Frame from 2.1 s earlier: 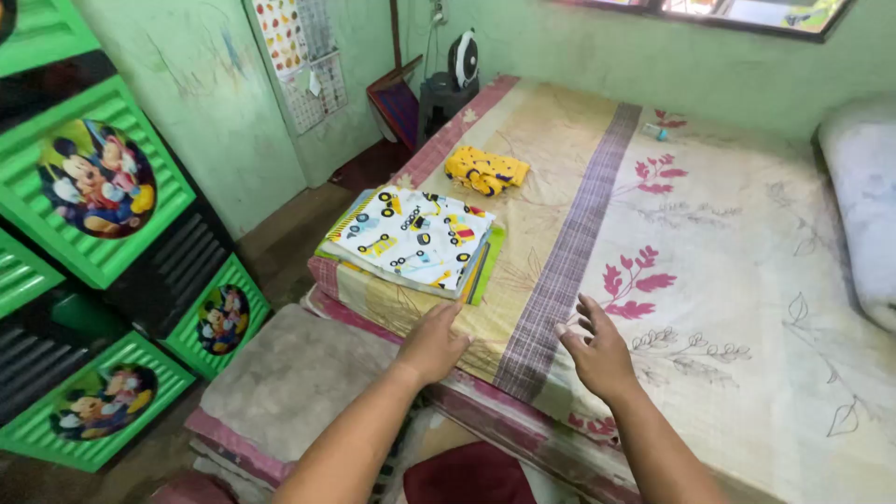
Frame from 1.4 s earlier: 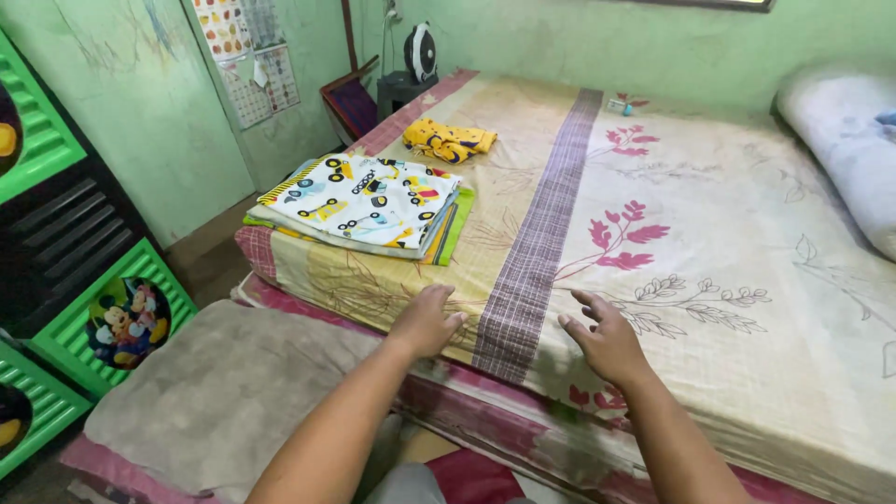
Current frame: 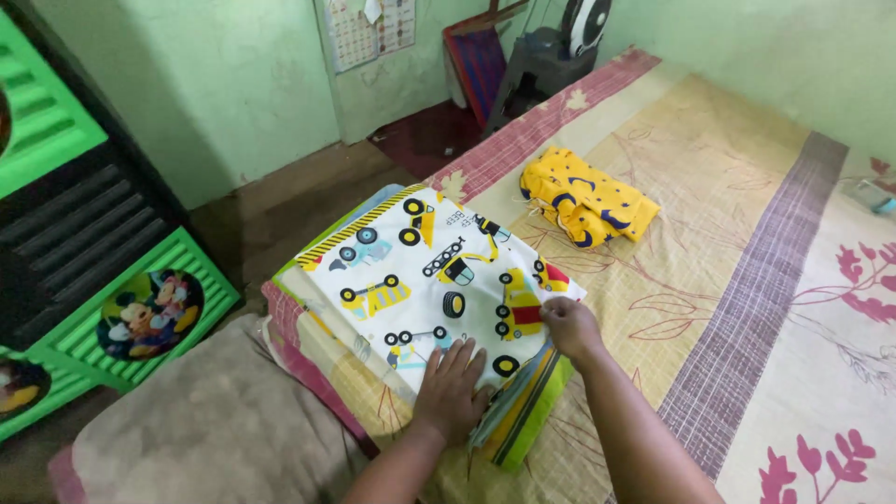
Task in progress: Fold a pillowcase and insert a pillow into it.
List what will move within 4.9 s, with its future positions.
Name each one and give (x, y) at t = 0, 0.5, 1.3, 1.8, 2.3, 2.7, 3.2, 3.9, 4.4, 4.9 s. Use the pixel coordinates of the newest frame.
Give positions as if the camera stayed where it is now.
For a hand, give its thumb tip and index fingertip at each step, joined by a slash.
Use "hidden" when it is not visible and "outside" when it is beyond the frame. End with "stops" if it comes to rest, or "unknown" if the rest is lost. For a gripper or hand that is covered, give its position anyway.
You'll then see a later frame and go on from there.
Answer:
white truck-print pillowcase: (434, 284) (455, 311) outside outside outside outside hidden outside outside outside
left hand: (490, 390)/(481, 353) (513, 409)/(518, 395) outside/(778, 489) (770, 332)/(724, 300) (674, 281)/(662, 276) (599, 322)/(583, 318) unknown
right hand: (541, 312)/(543, 316) (608, 305)/(594, 299) outside outside outside outside unknown

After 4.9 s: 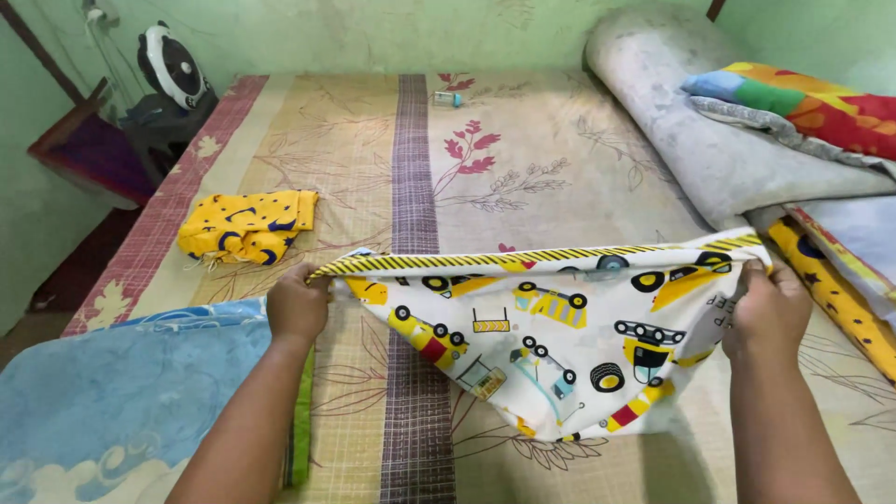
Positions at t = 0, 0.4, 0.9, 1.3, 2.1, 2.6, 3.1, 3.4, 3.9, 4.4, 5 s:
white truck-print pillowcase: (546, 336) (507, 375) (557, 329) (511, 370) (474, 163) (452, 290) (447, 298) (454, 301) (454, 294) stops
left hand: (330, 274)/(328, 273) (450, 283)/(458, 264) (444, 323)/(445, 310) (357, 341)/(359, 341) (264, 210)/(268, 194) (345, 419)/(348, 415) (400, 393)/(391, 360) (411, 349)/(402, 329) (421, 309)/(409, 282) (418, 310)/(406, 281) (391, 229)/(378, 218)
right hand: (748, 260)/(751, 253) (482, 317)/(491, 239) (636, 214)/(622, 192) (601, 281)/(600, 286) (690, 213)/(676, 213) (597, 389)/(589, 391) (546, 385)/(556, 365) (547, 334)/(559, 321) (508, 294)/(523, 269) (473, 260)/(491, 236) (483, 266)/(503, 243)

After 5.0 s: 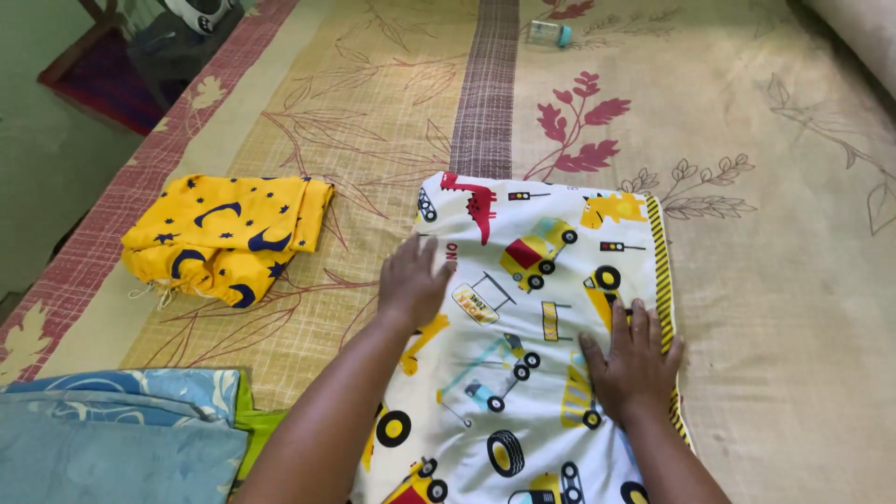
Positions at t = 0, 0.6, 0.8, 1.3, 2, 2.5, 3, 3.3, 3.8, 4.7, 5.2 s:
white truck-print pillowcase: (525, 371) (525, 358) (529, 357) (534, 355) (527, 341) (529, 339) (533, 305) (538, 312) (537, 333) (528, 435) (530, 440)
left hand: (448, 263)/(431, 239) (418, 188)/(405, 184) (477, 258)/(457, 215) (479, 288)/(458, 247) (483, 273)/(460, 232) (505, 273)/(490, 229) (498, 284)/(478, 242) (503, 280)/(482, 236) (478, 329)/(463, 285) outside/(479, 474) outside
right hand: (584, 339)/(621, 302) (587, 343)/(623, 306) (585, 344)/(622, 307) (562, 268)/(583, 234) (575, 246)/(605, 211) (575, 244)/(605, 210) (566, 283)/(588, 230) (572, 335)/(600, 287) (583, 318)/(606, 278) outside/(608, 459) outside

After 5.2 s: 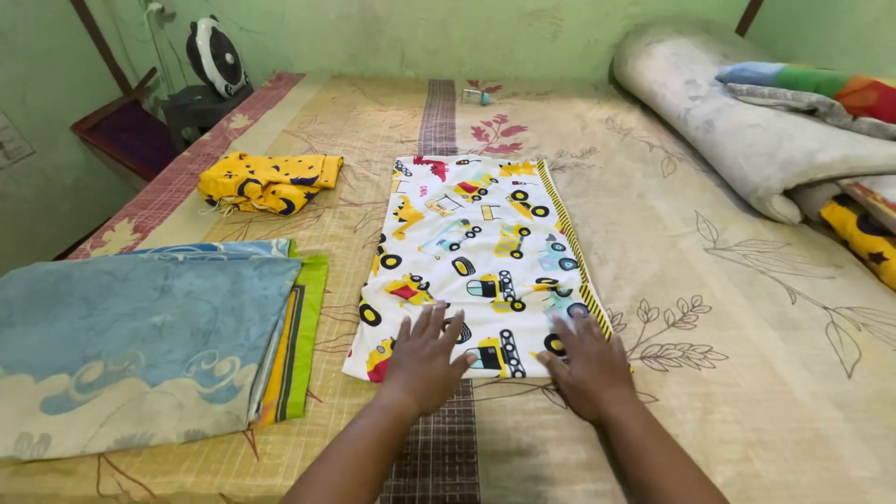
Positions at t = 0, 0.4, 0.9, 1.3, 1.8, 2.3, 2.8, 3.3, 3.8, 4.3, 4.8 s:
white truck-print pillowcase: (476, 259) (476, 262) (476, 262) (476, 262) (476, 262) (476, 262) (476, 262) (476, 262) (477, 250) stops
left hand: (466, 356)/(450, 313) (405, 388)/(386, 348) (476, 451)/(459, 397) outside/(611, 437) outside/(691, 446) (747, 475)/(752, 412) (753, 476)/(752, 418) (544, 345)/(539, 306) (446, 336)/(428, 303) (424, 324)/(406, 300) (419, 341)/(403, 308)
right hand: (545, 358)/(563, 320) (589, 403)/(610, 364) (658, 445)/(685, 408) (806, 469)/(826, 460) (808, 502)/(792, 494) outside/(806, 503) (868, 395)/outside (676, 319)/(699, 302) (550, 311)/(570, 291) (531, 332)/(547, 299) (536, 332)/(551, 299)

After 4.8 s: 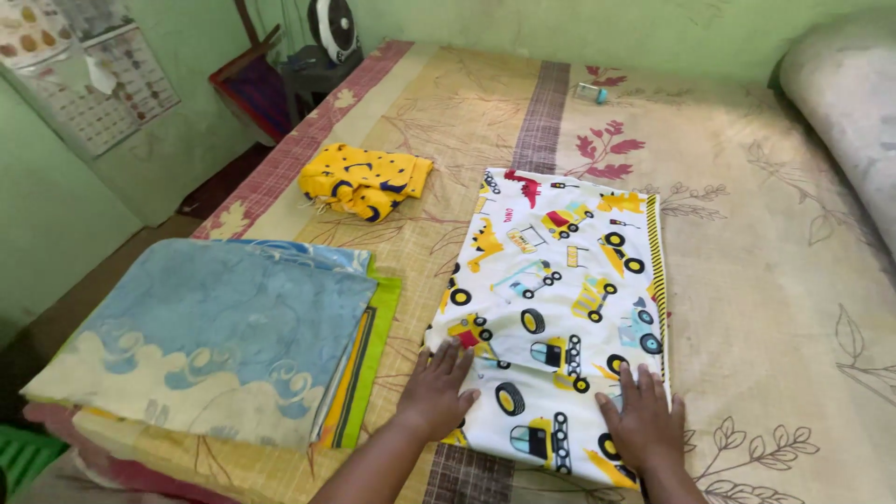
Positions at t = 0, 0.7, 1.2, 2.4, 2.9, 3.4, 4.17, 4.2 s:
white truck-print pillowcase: (553, 308) (353, 485) stops
left hand: (475, 390)/(465, 347) outside outside outside outside outside outside outside
right hand: (600, 399)/(625, 365) (502, 469)/(506, 445) outside outside outside outside outside outside

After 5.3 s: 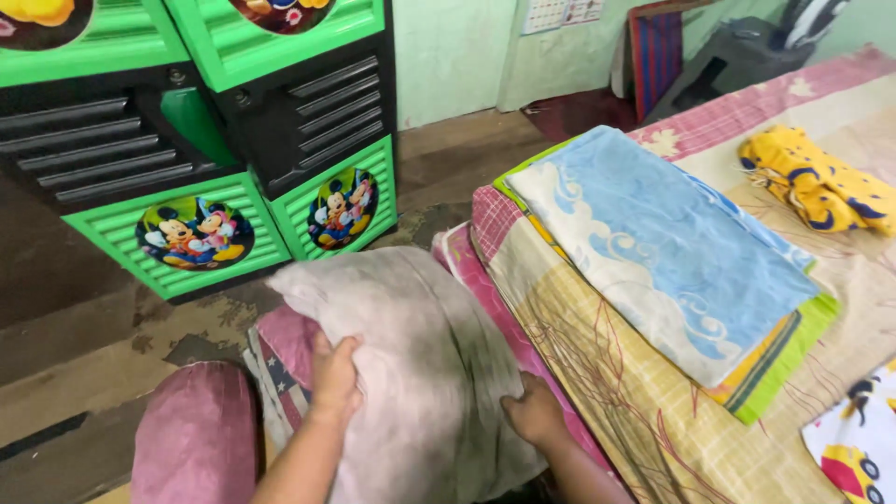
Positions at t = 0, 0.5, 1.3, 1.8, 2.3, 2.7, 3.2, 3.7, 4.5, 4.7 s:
white truck-print pillowcase: (861, 441) (861, 441) (861, 441) (861, 441) outside outside outside outside outside outside
stained grey pillow: (413, 378) (406, 329) outside outside outside stops
left hand: (360, 338)/(343, 311) (245, 399)/(266, 241) outside (791, 447)/(806, 445) outside (891, 455)/(891, 450) (891, 459)/(894, 451) outside (837, 381)/(849, 376) (827, 379)/(822, 378)
right hand: (506, 401)/(519, 374) (676, 361)/(602, 335) outside outside outside outside outside outside outside outside

